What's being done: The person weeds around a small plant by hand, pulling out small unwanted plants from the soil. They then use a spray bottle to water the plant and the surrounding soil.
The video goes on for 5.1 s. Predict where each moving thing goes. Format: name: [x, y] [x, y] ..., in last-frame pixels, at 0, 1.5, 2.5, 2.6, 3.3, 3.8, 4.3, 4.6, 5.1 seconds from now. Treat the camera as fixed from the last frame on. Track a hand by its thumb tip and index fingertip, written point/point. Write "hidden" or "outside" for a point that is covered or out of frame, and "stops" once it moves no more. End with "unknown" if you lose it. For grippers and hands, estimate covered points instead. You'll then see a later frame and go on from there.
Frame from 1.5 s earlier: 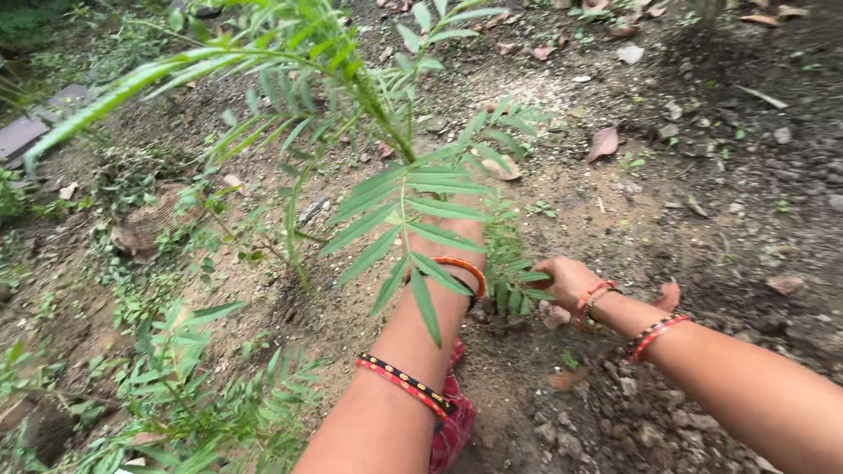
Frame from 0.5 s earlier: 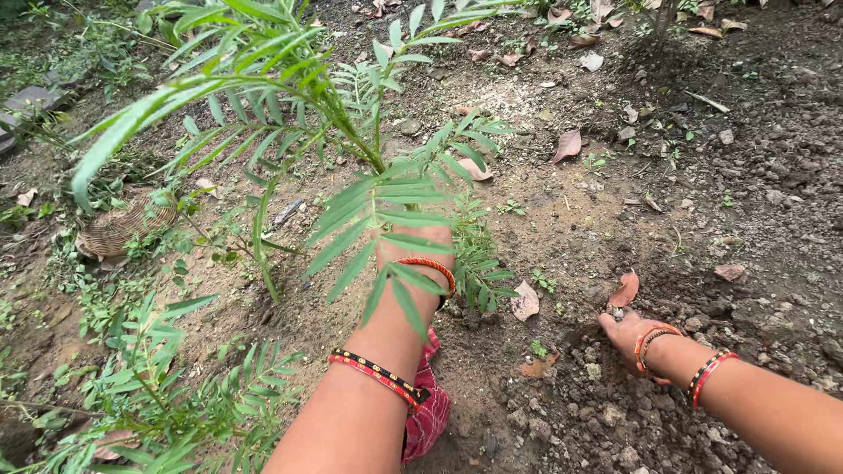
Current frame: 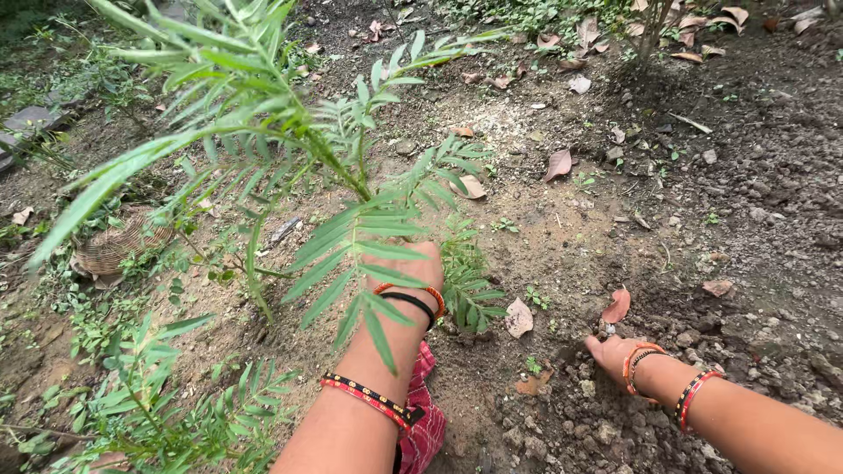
tall leafy marigold seedling: [364, 194] [359, 195] [380, 166] [374, 172] [369, 175] [362, 175] stops
left hand: [411, 249]/[412, 258] [407, 257]/[407, 253] [423, 248]/[421, 248] [423, 243]/[420, 242] [418, 252]/[416, 257] [414, 252]/[412, 252] [416, 254]/[413, 258] stops
right hand: [643, 389]/[595, 341] [511, 304]/[512, 301] [458, 266]/[451, 262] [467, 268]/[460, 269] [459, 270]/[455, 280] [478, 339]/[464, 294] [471, 312]/[462, 297] [443, 324]/[459, 305] [451, 308]/[465, 301]

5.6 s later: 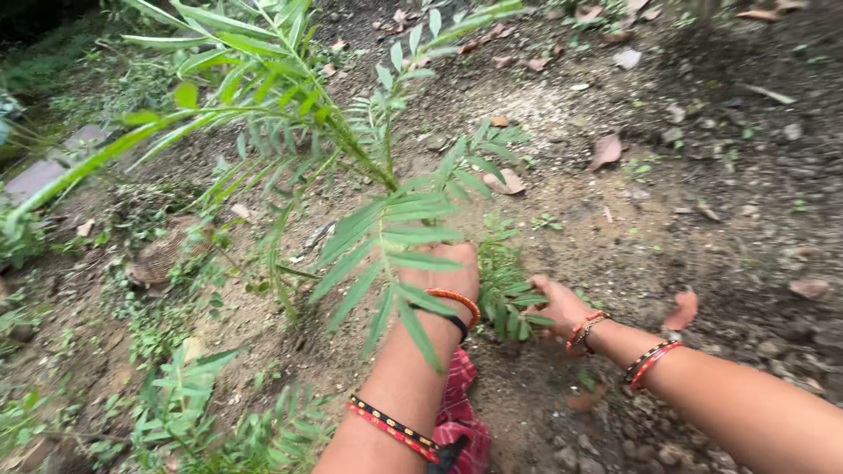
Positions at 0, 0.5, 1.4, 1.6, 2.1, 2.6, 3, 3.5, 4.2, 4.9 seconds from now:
tall leafy marigold seedling: [390, 184] [386, 198] [380, 214] [379, 215] [381, 215] [384, 207] [380, 219] [422, 164] [482, 158] [446, 154]
left hand: [454, 258]/[451, 263] [453, 268]/[450, 271] [451, 277]/[454, 277] [449, 279]/[449, 278] [448, 280]/[448, 279] [450, 275]/[447, 274] [449, 267]/[445, 246] [451, 242]/[445, 236] [499, 224]/[507, 217] [457, 223]/[465, 220]
right hand: [526, 314]/[524, 296] [647, 379]/[621, 357] [678, 411]/[632, 367] [686, 434]/[635, 382] [678, 424]/[637, 385] [666, 399]/[646, 384] [600, 340]/[591, 333] [590, 292]/[588, 277] [533, 312]/[543, 300] [512, 328]/[527, 292]

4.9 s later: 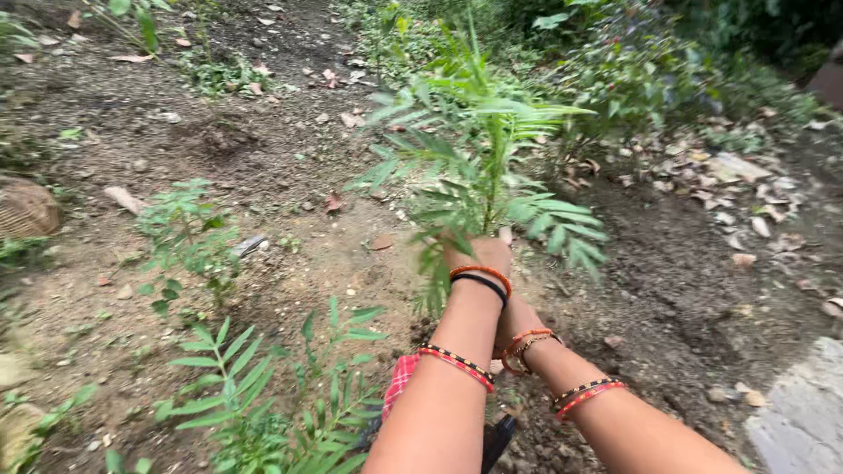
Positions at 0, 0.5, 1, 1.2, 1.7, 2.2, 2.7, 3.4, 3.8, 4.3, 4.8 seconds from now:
tall leafy marigold seedling: [490, 204] [504, 202] [511, 198] [511, 200] [502, 203] [503, 200] [496, 201] [496, 202] [494, 205] stops
right hand: [484, 345]/[492, 321] [456, 349]/[458, 337] [446, 341]/[448, 334] [450, 345]/[452, 338] [457, 350]/[460, 345] [462, 340]/[466, 335] [461, 335]/[467, 334] [460, 327]/[464, 321] [462, 327]/[465, 320] [475, 379]/[475, 368] [465, 318]/[460, 320]

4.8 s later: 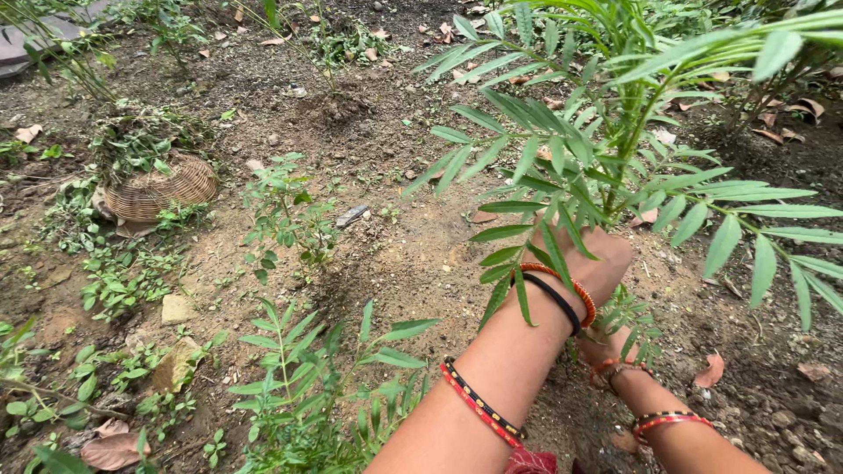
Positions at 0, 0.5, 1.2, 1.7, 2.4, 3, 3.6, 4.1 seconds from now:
tall leafy marigold seedling: [616, 178] [618, 180] [617, 180] [610, 198] [595, 190] [557, 185] [576, 174] [584, 178]
left hand: [594, 260]/[595, 259] [594, 250]/[590, 251] [592, 247]/[592, 248] [592, 280]/[585, 263] [612, 259]/[612, 247] [590, 254]/[583, 253] [603, 244]/[594, 239] [605, 245]/[598, 255]
right hand: [581, 317]/[574, 318] [592, 295]/[577, 294] [585, 296]/[573, 293] [639, 292]/[623, 285] [705, 335]/[686, 318] [715, 383]/[729, 350] [697, 419]/[713, 375] [717, 415]/[723, 388]

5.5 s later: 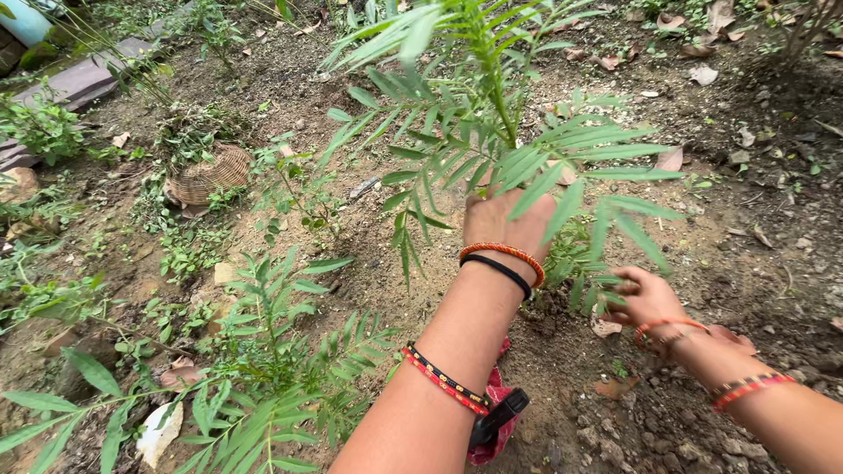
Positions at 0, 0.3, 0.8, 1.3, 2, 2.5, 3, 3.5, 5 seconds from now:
tall leafy marigold seedling: [512, 142] [519, 141] [532, 144] [537, 145] [539, 146] [537, 144] [533, 145] [529, 142] [537, 133]
left hand: [534, 214]/[536, 207] [541, 197]/[544, 189] [550, 207]/[554, 202] [549, 212]/[555, 209] [547, 213]/[550, 218] [552, 210]/[558, 208] [547, 209]/[553, 203] [540, 211]/[545, 211] [546, 199]/[550, 202]
right hand: [609, 293]/[606, 282] [571, 266]/[567, 260] [557, 290]/[560, 277] [553, 297]/[559, 284] [582, 334]/[580, 313] [597, 332]/[603, 326] [593, 312]/[598, 310] [584, 280]/[588, 277] [561, 288]/[564, 286]

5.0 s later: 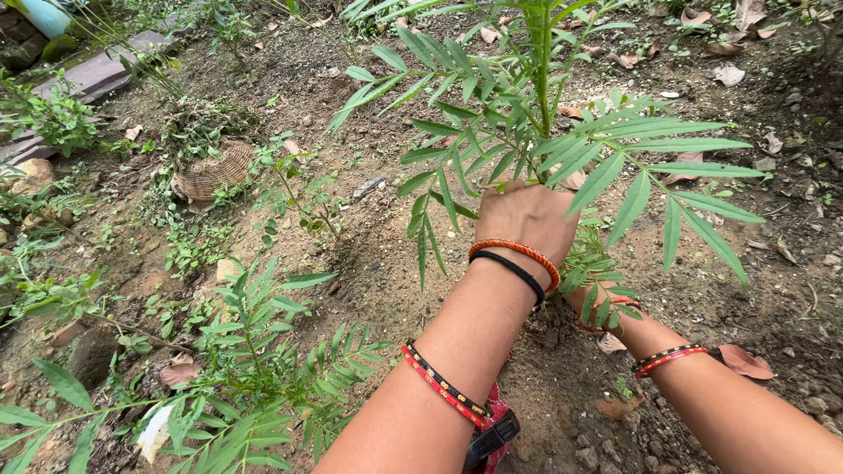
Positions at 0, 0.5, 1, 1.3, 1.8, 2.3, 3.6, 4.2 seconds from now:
tall leafy marigold seedling: [545, 134] [552, 134] [552, 135] [548, 135] [552, 137] [572, 155] [562, 176] [565, 178]
left hand: [553, 206]/[557, 209] [557, 207]/[559, 209] [556, 210]/[558, 209] [551, 211]/[552, 207] [559, 211]/[559, 213] [560, 233]/[568, 224] [536, 354]/[501, 308] [509, 420]/[491, 380]
right hand: [567, 294]/[571, 292] [570, 285]/[569, 274] [562, 278]/[552, 260] [572, 303]/[569, 298] [589, 307]/[587, 301] [567, 274]/[565, 264] [542, 314]/[548, 313] [487, 375]/[489, 338]

